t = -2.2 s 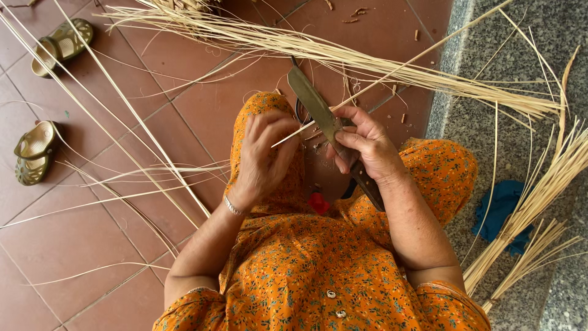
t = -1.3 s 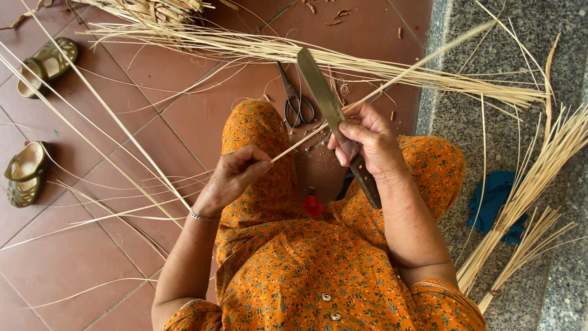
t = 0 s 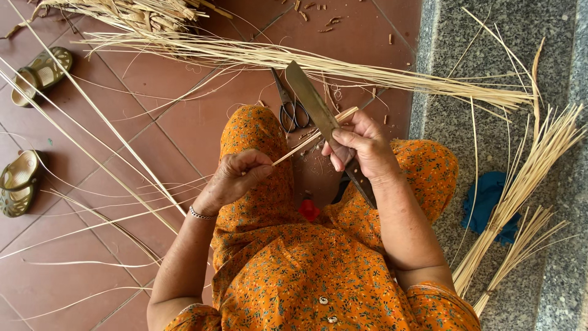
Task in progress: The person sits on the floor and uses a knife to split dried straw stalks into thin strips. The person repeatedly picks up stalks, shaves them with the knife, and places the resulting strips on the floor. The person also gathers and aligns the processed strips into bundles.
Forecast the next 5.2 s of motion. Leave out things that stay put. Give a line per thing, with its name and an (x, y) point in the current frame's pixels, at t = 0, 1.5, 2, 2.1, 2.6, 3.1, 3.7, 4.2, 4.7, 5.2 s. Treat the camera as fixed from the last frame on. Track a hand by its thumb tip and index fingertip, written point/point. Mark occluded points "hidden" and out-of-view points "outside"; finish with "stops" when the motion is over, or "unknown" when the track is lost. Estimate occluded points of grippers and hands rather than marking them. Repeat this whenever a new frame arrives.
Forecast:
large knife with dark wooden handle: (332, 133) (329, 128) (418, 111) (420, 111) (411, 112) (420, 118) (426, 117) (440, 120) (426, 109) (338, 115)
thin straw strip: (276, 164) (261, 164) (70, 167) (65, 167) (144, 207) hidden hidden hidden hidden hidden
thin straw strip: hidden hidden hidden hidden hidden hidden hidden (287, 47) (336, 25) (391, 55)
left hand: (270, 170)/(270, 168) (270, 166)/(271, 160) (92, 157)/(104, 160) (108, 154)/(117, 151) (218, 163)/(219, 156) (225, 145)/(228, 140) (294, 83)/(299, 70) (306, 53)/(306, 52) (361, 38)/(371, 34) (310, 106)/(314, 103)
right hand: (336, 131)/(333, 127) (335, 128)/(326, 126) (429, 96)/(419, 91) (430, 91)/(419, 83) (413, 95)/(407, 90) (427, 106)/(420, 93) (434, 116)/(433, 96) (449, 116)/(451, 94) (427, 118)/(423, 88) (342, 115)/(333, 92)

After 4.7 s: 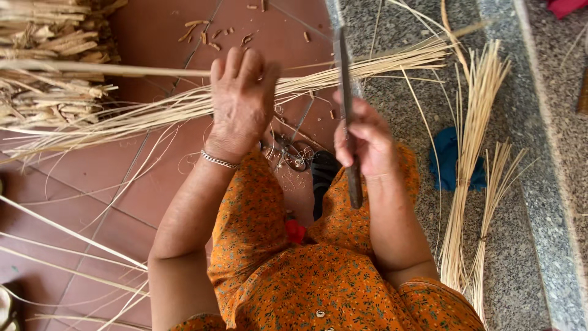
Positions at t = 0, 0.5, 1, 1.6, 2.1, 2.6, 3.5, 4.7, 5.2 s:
large knife with dark wooden handle: (348, 118) (270, 152) (251, 165) (278, 137) (301, 118) (275, 140) (295, 123) (316, 114) (292, 138)
thin straw strip: (230, 73) (296, 78) (294, 81) (299, 96) (303, 104) (246, 156) (225, 179) (215, 166) (195, 190)
left hand: (259, 74)/(267, 68) (242, 153)/(246, 147) (232, 178)/(231, 173) (207, 214)/(207, 210) (182, 229)/(185, 226) (219, 192)/(214, 185) (184, 225)/(188, 220) (177, 202)/(178, 196) (267, 154)/(255, 134)
right hand: (353, 126)/(338, 98) (273, 152)/(258, 132) (256, 162)/(246, 151) (283, 136)/(277, 126) (298, 121)/(297, 113) (276, 139)/(274, 131) (298, 121)/(293, 111) (321, 118)/(303, 89) (298, 138)/(277, 122)

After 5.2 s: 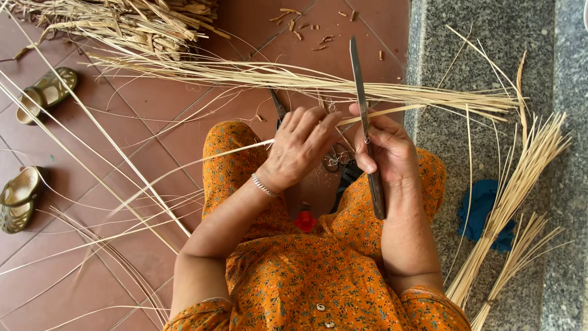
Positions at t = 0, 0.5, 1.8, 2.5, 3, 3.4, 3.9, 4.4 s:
large knife with dark wooden handle: (367, 129) (376, 121) (286, 152) (283, 144) (287, 115) (256, 124) (237, 131) (298, 102)
thin straw strip: (262, 143) (223, 157) (332, 77) (338, 79) (321, 66) (312, 42) (302, 36) (319, 58)
left hand: (336, 135)/(337, 112) (278, 97)/(277, 106) (267, 147)/(270, 143) (257, 153)/(260, 152) (203, 144)/(207, 141) (194, 125)/(200, 126) (202, 114)/(206, 117) (185, 150)/(188, 148)
right hand: (374, 130)/(357, 109) (383, 125)/(368, 104) (291, 148)/(278, 128) (287, 145)/(275, 131) (291, 119)/(285, 120) (264, 130)/(255, 112) (236, 127)/(229, 117) (301, 108)/(298, 100)

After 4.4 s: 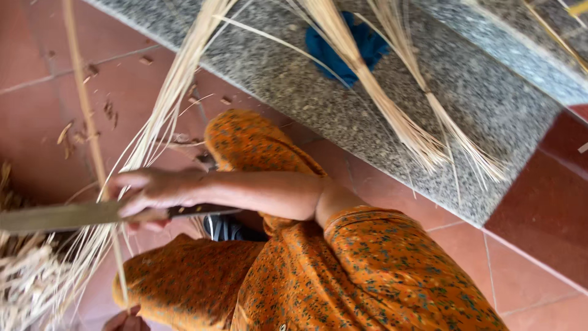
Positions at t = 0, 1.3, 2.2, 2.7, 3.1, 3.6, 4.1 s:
large knife with dark wooden handle: (115, 212) (137, 168) (153, 201) (143, 162) (152, 198) (148, 160) (147, 159)
thin straw strip: (96, 152) (142, 202) (153, 203) (152, 238) (163, 250) (142, 267) (98, 293)
left hand: (141, 310)/(143, 303) (157, 291)/(161, 283) (166, 272)/(167, 268) (166, 300)/(165, 294) (171, 257)/(165, 248) (158, 269)/(154, 264) (90, 307)/(88, 292)
right hand: (123, 212)/(115, 210) (138, 164)/(127, 159) (157, 197)/(148, 195) (147, 157)/(138, 157) (153, 196)/(146, 193) (148, 157)/(136, 156) (147, 154)/(133, 152)

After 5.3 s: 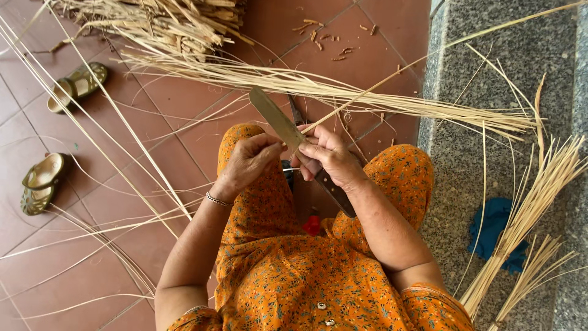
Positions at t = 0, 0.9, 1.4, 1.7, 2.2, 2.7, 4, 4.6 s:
large knife with dark wooden handle: (303, 150) (329, 138) (358, 127) (341, 133) (346, 137) (374, 126) (326, 146) (342, 140)
thin straw strip: (413, 63) (371, 104) (373, 111) (325, 131) (331, 137) (342, 129) (335, 126) (359, 124)
left hand: (280, 149)/(285, 149) (241, 176)/(247, 176) (213, 179)/(218, 178) (247, 178)/(250, 161) (277, 166)/(276, 165) (241, 174)/(242, 171) (278, 164)/(281, 159) (269, 174)/(272, 168)
right hand: (302, 143)/(294, 133) (332, 135)/(329, 129) (359, 127)/(360, 122) (342, 132)/(343, 126) (350, 135)/(351, 130) (376, 126)/(375, 117) (332, 150)/(326, 132) (347, 141)/(342, 133)

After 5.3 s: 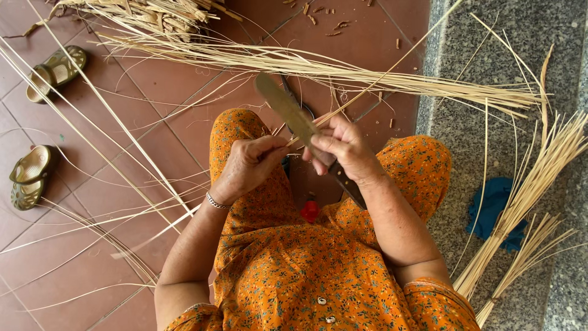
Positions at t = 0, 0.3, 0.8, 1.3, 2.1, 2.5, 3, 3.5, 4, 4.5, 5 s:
large knife with dark wooden handle: (312, 140) (338, 119) (316, 132) (326, 129) (333, 129) (377, 108) (442, 110) (423, 175) (445, 187) (499, 212) (499, 212)
thin straw strip: (317, 124) (320, 123) (313, 128) (320, 122) (341, 104) (341, 110) (279, 117) (294, 105) (317, 96) (305, 83) (310, 98)
left hand: (285, 152)/(286, 145) (259, 160)/(260, 153) (281, 156)/(282, 149) (274, 159)/(276, 148) (287, 153)/(288, 142) (274, 154)/(278, 146) (236, 147)/(241, 139) (267, 128)/(274, 123) (291, 122)/(298, 119) (277, 114)/(282, 110) (280, 126)/(285, 121)
right hand: (314, 138)/(311, 134) (340, 121)/(343, 120) (321, 132)/(318, 123) (332, 127)/(328, 118) (332, 130)/(330, 120) (368, 109)/(367, 100) (417, 107)/(418, 78) (403, 171)/(402, 137) (426, 183)/(429, 179) (567, 179)/(569, 175) outside

